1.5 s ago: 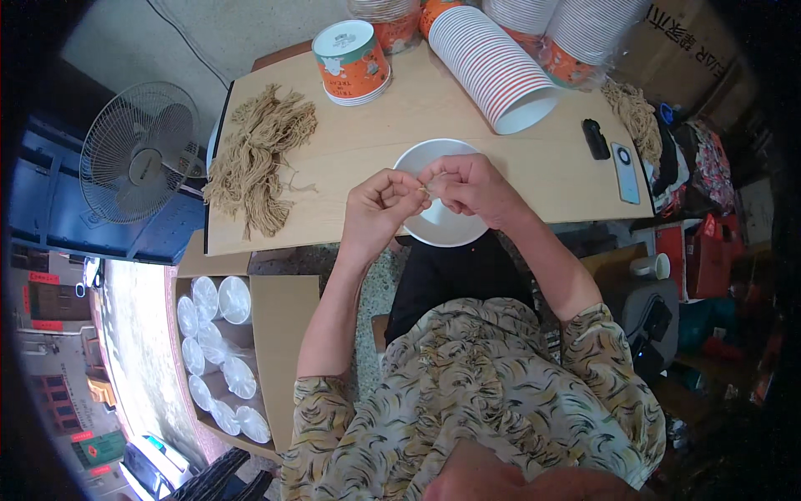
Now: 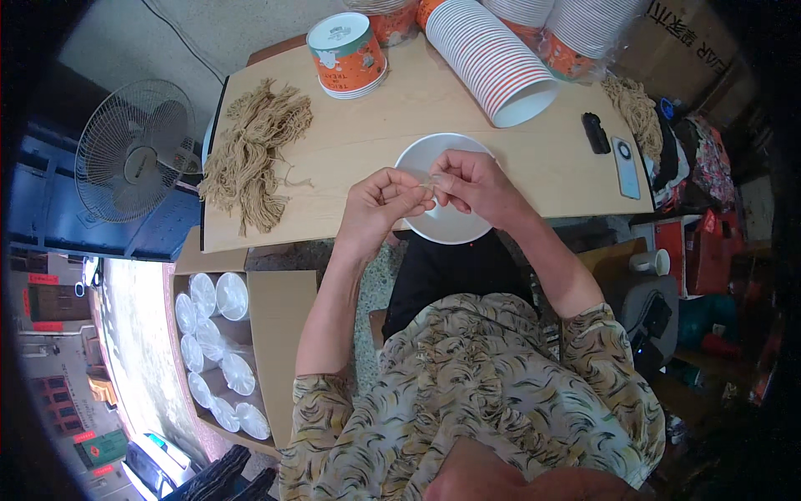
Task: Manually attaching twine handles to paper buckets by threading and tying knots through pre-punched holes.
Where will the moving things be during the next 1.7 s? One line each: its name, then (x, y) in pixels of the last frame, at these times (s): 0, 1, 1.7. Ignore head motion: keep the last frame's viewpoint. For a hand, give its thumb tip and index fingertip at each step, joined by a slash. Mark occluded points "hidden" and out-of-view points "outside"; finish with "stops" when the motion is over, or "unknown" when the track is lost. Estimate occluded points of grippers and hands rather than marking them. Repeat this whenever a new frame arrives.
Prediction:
piece of twine: (429, 187) (443, 190) (432, 126)
left hand: (420, 188)/(419, 186) (426, 202)/(424, 199) (397, 193)/(404, 184)
right hand: (435, 179)/(435, 186) (461, 184)/(459, 183) (455, 86)/(439, 70)

